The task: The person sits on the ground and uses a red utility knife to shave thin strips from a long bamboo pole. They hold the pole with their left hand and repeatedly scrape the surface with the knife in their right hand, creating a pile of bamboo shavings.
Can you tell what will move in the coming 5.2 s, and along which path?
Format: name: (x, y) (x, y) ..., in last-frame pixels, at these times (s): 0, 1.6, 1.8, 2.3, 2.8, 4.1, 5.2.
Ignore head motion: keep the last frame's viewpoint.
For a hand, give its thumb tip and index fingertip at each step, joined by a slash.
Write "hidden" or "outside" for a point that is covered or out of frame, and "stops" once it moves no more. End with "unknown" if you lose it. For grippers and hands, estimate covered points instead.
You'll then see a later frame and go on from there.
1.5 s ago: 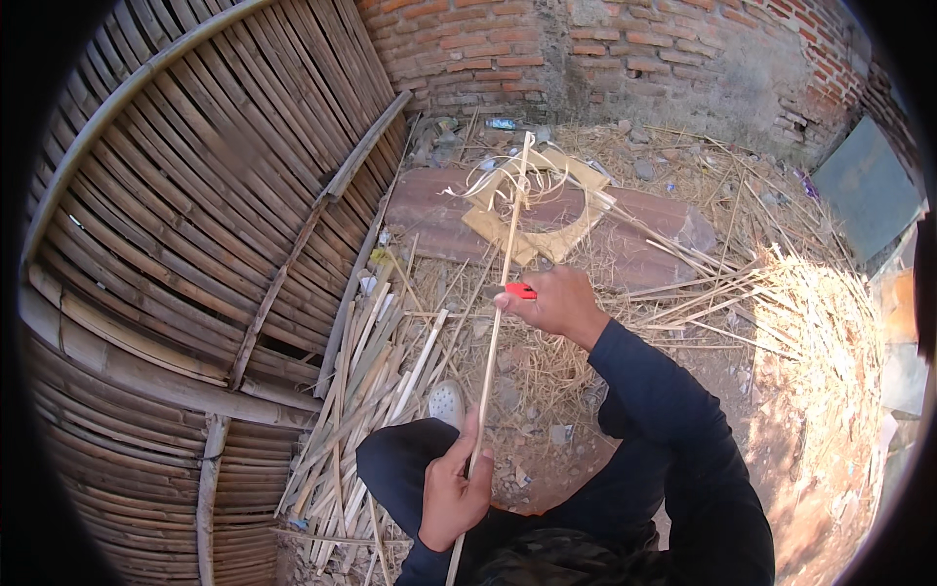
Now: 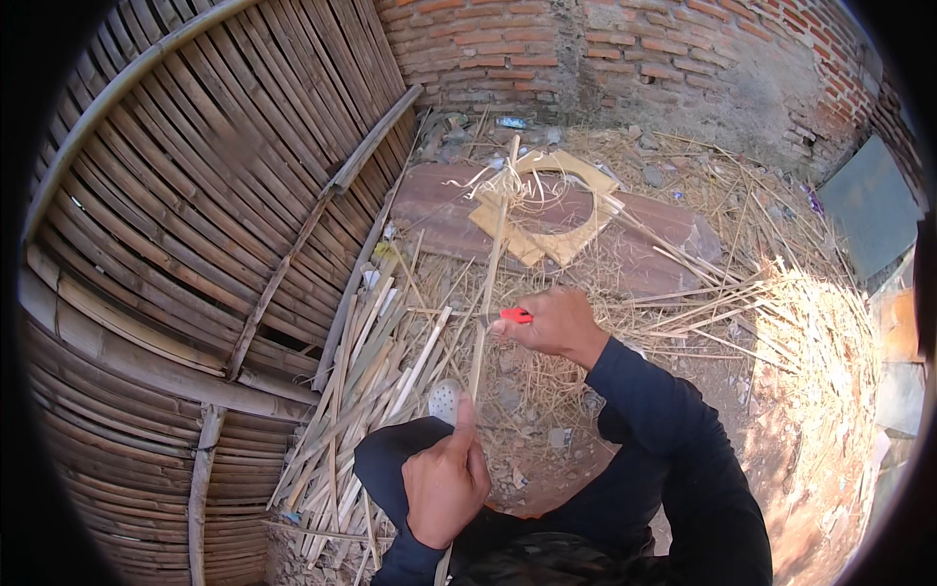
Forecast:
long pale bamboo strip: (477, 360) (491, 366) (500, 364) (513, 355) (510, 355) (490, 361) (493, 368)
red utility knife: (515, 315) (572, 282) (530, 332) (548, 287) (549, 274) (517, 337) (574, 256)
left hand: (473, 441)/(468, 401) (480, 444)/(486, 414) (490, 443)/(493, 410) (496, 457)/(487, 418) (498, 464)/(487, 426) (482, 463)/(469, 418) (490, 456)/(485, 420)
right hand: (494, 333)/(530, 321) (551, 292)/(575, 298) (513, 349)/(543, 334) (520, 313)/(551, 306) (529, 281)/(559, 277) (494, 364)/(533, 338) (570, 259)/(588, 281)

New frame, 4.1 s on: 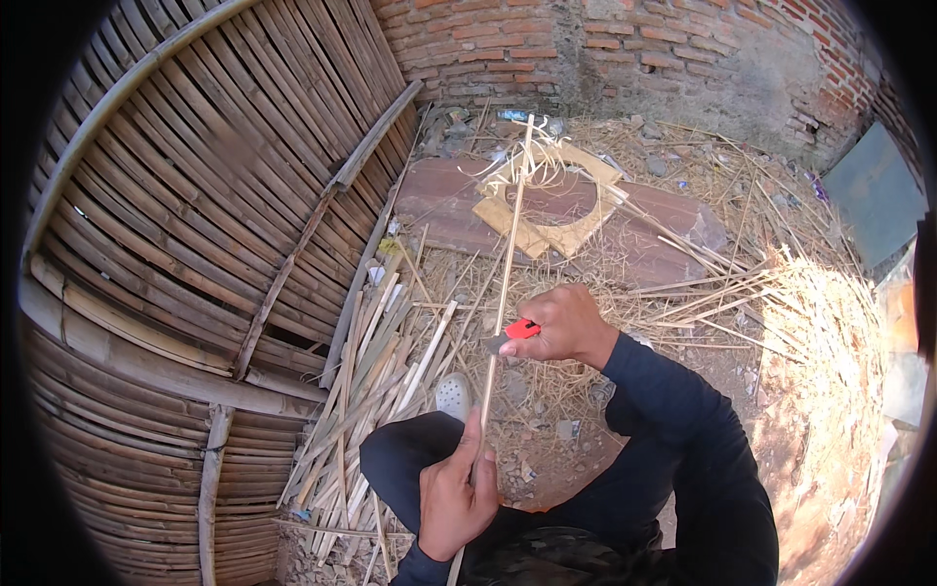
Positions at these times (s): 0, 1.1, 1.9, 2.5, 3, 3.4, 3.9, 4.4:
long pale bamboo strip: (493, 355) (497, 361) (505, 356) (490, 361) (511, 357) (505, 355) (535, 355) (489, 345)
red utility knife: (521, 330) (577, 247) (538, 305) (519, 329) (552, 266) (540, 286) (585, 220) (515, 365)
left hand: (487, 457)/(473, 413) (494, 450)/(489, 414) (500, 456)/(488, 413) (477, 455)/(487, 418) (492, 466)/(500, 430) (493, 460)/(493, 423) (511, 480)/(509, 439) (470, 440)/(493, 411)
right hand: (497, 357)/(537, 331) (573, 250)/(592, 272) (518, 318)/(555, 301) (500, 354)/(534, 335) (525, 285)/(557, 287) (518, 299)/(552, 286) (565, 223)/(591, 229) (501, 379)/(532, 353)

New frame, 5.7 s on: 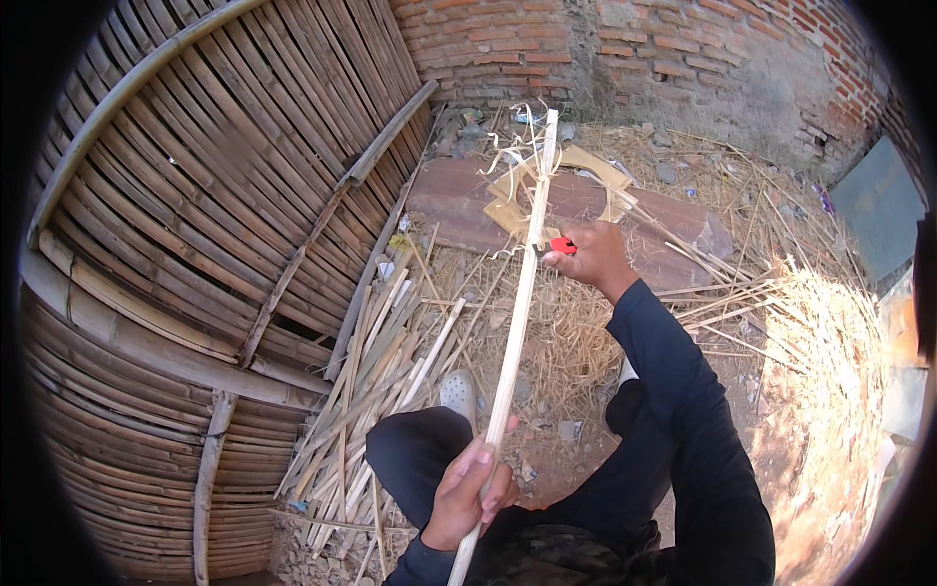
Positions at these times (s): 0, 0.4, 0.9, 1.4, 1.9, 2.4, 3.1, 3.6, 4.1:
long pale bamboo strip: (514, 346) (539, 353) (508, 335) (505, 332) (541, 343) (514, 332) (525, 348) (542, 353) (540, 349)
red utility knife: (561, 246) (597, 216) (531, 346) (536, 296) (596, 212) (529, 366) (569, 257) (589, 236) (601, 225)
left hand: (485, 447)/(513, 421) (504, 451)/(527, 430) (483, 434)/(501, 407) (485, 430)/(502, 403) (515, 450)/(530, 425) (493, 435)/(500, 404) (492, 455)/(512, 424) (511, 464)/(526, 432) (514, 456)/(519, 426)
right hand: (538, 263)/(570, 250) (577, 211)/(602, 236) (514, 360)/(547, 336) (515, 326)/(551, 301) (573, 215)/(599, 224) (513, 380)/(542, 356) (536, 276)/(568, 280) (568, 238)/(596, 246) (578, 224)/(597, 243)

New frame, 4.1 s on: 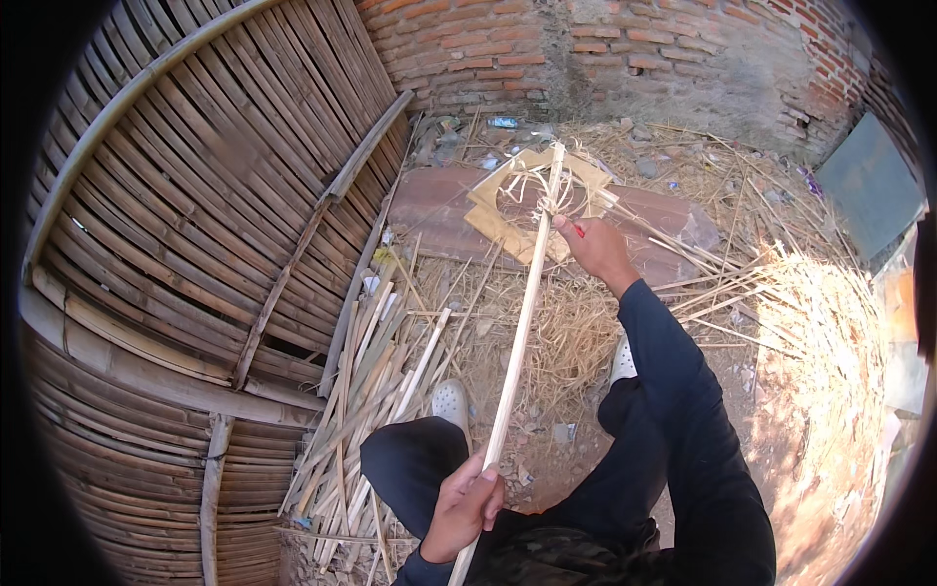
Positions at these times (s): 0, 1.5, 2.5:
long pale bamboo strip: (517, 360) (501, 352) (493, 362)
red utility knife: (577, 229) (541, 275) (528, 276)
left hand: (496, 468)/(501, 437) (482, 463)/(481, 426) (471, 463)/(479, 428)
right hand: (553, 229)/(575, 247) (519, 287)/(549, 289) (505, 292)/(540, 293)

